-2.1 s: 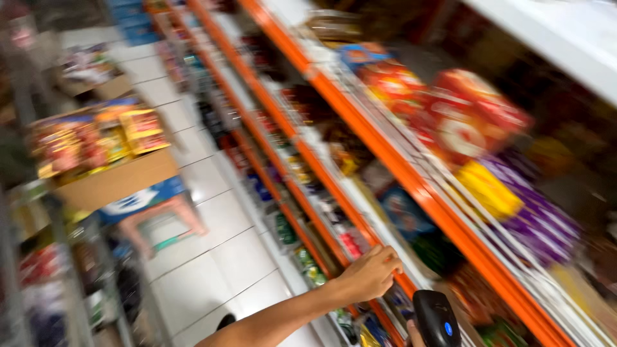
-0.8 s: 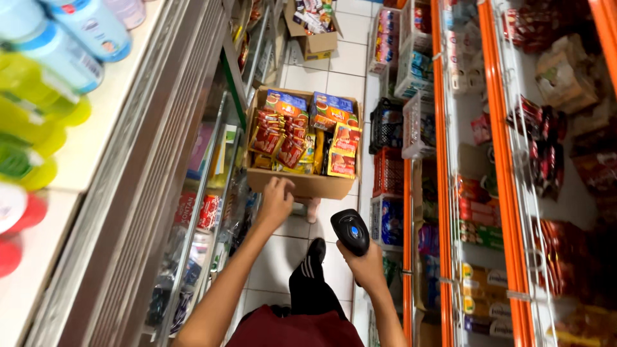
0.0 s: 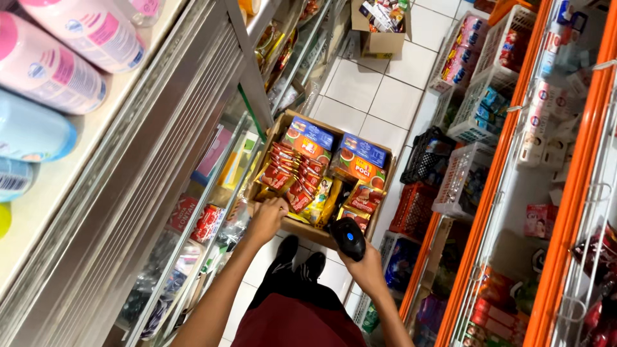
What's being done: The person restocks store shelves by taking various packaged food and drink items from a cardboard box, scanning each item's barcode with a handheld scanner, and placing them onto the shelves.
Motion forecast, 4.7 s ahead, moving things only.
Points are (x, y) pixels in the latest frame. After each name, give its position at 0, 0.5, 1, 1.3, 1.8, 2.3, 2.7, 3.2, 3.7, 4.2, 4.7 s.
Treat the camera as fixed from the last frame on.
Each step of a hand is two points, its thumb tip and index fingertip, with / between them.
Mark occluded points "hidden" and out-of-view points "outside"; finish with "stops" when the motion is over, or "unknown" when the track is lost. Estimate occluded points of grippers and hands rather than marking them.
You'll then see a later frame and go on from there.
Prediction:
black handheld barcode scanner: (348, 239) (351, 223) (362, 211) (337, 235) (362, 250) outside outside outside outside outside outside
yellow Dancow sachet: (316, 200) (311, 214) (335, 196) (339, 185) (352, 208) (392, 346) outside outside outside outside outside
left hand: (285, 210)/(285, 210) (304, 191)/(305, 185) (335, 189)/(348, 192) (332, 173)/(355, 182) (347, 186)/(370, 192) (378, 336)/(398, 318) outside outside outside outside outside
right hand: (340, 250)/(346, 237) (335, 231)/(338, 227) (342, 213)/(349, 206) (320, 244)/(322, 238) (338, 244)/(345, 242) outside outside outside outside outside outside

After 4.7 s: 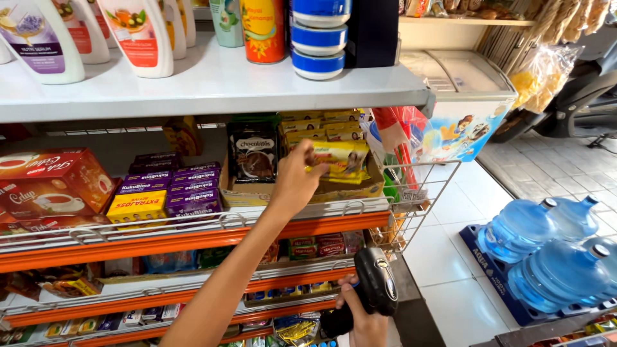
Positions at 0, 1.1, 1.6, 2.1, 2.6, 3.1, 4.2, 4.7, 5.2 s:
black handheld barcode scanner: (374, 284) (354, 299) (225, 330) outside outside outside (319, 314) (341, 326) (397, 278)
yellow Dancow sachet: (337, 161) (394, 155) stops
yellow Dancow sachet: hidden hidden hidden hidden hidden outside (243, 283) (313, 254) (357, 259)
left hand: (327, 164)/(315, 156) (333, 236)/(334, 234) outside outside outside outside (245, 323)/(234, 258) (316, 293)/(297, 228) (348, 281)/(329, 221)
right hand: (345, 287)/(353, 279) (337, 311)/(335, 301) outside/(214, 335) outside outside outside (293, 330)/(297, 320) (323, 346)/(328, 345) (363, 285)/(366, 268)

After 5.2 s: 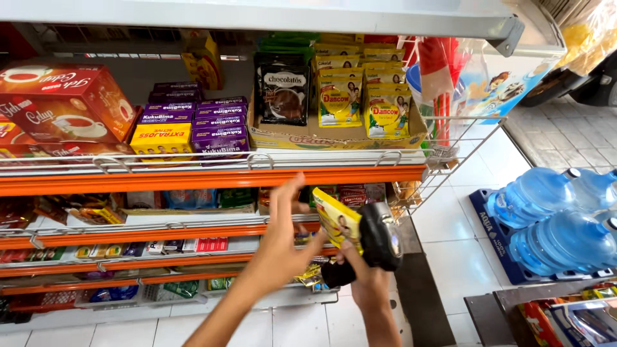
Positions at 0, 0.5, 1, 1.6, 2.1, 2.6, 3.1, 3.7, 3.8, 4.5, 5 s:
black handheld barcode scanner: (376, 240) (389, 234) (374, 238) (310, 244) (120, 313) outside outside outside outside outside outside
yellow Dancow sachet: (338, 220) (349, 100) (370, 112) (358, 110) hidden hidden hidden hidden hidden hidden hidden
left hand: (326, 242)/(311, 182) (339, 92)/(335, 74) (352, 128)/(366, 84) (254, 225)/(252, 213) outside outside outside outside outside outside outside
right hand: (342, 244)/(347, 228) (363, 239)/(368, 233) (352, 248)/(357, 241) (294, 260)/(294, 251) (113, 340)/(117, 332) outside outside outside outside outside outside

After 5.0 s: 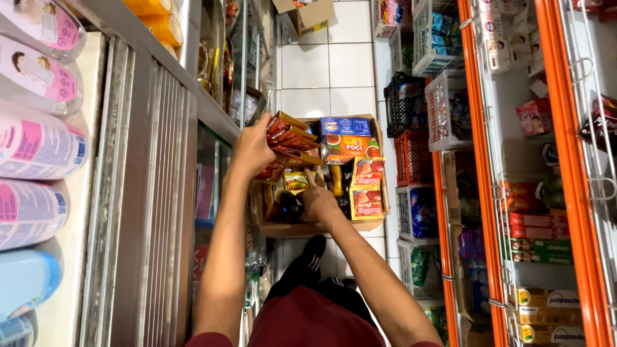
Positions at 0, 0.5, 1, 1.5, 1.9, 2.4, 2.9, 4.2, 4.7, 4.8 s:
black handheld barcode scanner: (291, 203) (291, 204) (308, 226) (327, 217) (350, 196) (344, 187) (353, 175) outside outside outside
bunch of red sachets: (293, 141) (297, 145) (303, 166) (310, 165) (295, 160) stops
yellow Dancow sachet: (297, 181) (295, 186) (306, 200) (327, 194) (328, 185) (320, 180) (318, 156) outside outside outside
left hand: (270, 145)/(271, 122) (285, 155)/(277, 131) (282, 165)/(287, 146) (295, 170)/(303, 151) (320, 186)/(329, 163) (314, 174)/(329, 171) (320, 168)/(314, 152) outside outside outside
right hand: (305, 213)/(305, 202) (304, 217)/(313, 206) (329, 240)/(320, 218) (331, 237)/(329, 212) (336, 215)/(343, 193) (328, 203)/(342, 177) (328, 185)/(336, 185) outside outside outside

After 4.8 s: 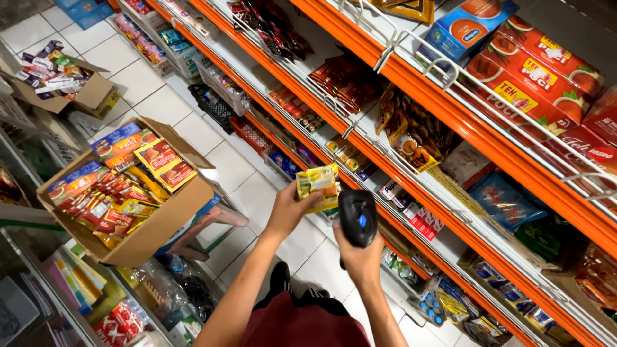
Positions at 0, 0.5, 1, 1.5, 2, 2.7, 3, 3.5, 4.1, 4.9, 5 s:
black handheld barcode scanner: (358, 218) (346, 190) (346, 191) (377, 216) (581, 294) outside outside outside (254, 215) (221, 220) (234, 216)
yellow Dancow sachet: (319, 187) (303, 194) (303, 192) (347, 189) (544, 246) outside outside outside stops
yellow Dancow sachet: hidden hidden hidden hidden hidden hidden hidden hidden hidden (193, 184) (208, 179)
left hand: (319, 195)/(320, 185) (294, 182)/(297, 177) (301, 183)/(294, 181) (331, 183)/(335, 154) (522, 237)/(518, 220) outside outside outside (172, 216)/(155, 203) (182, 175)/(184, 173) (196, 169)/(198, 167)
right hand: (332, 227)/(343, 221) (320, 201)/(330, 197) (320, 198)/(330, 196) (346, 215)/(364, 209) (524, 269)/(557, 270) outside outside outside (249, 232)/(257, 229) (230, 233)/(232, 220) (242, 230)/(244, 217)

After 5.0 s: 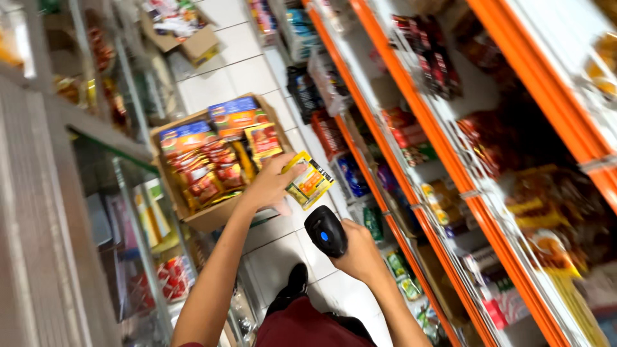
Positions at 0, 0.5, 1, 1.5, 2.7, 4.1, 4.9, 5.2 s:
black handheld barcode scanner: (326, 231) (448, 294) outside outside (518, 328) (433, 274) outside outside
yellow Dancow sachet: (308, 180) (451, 262) outside outside hidden hidden outside outside
yellow Dancow sachet: hidden hidden hidden hidden hidden (376, 254) outside outside
left hand: (304, 168)/(301, 163) (434, 232)/(443, 229) outside outside (413, 260)/(407, 261) (367, 236)/(367, 232) outside outside
right hand: (328, 249)/(336, 238) (435, 292)/(465, 279) outside outside (485, 331)/(483, 318) (411, 282)/(414, 273) outside outside

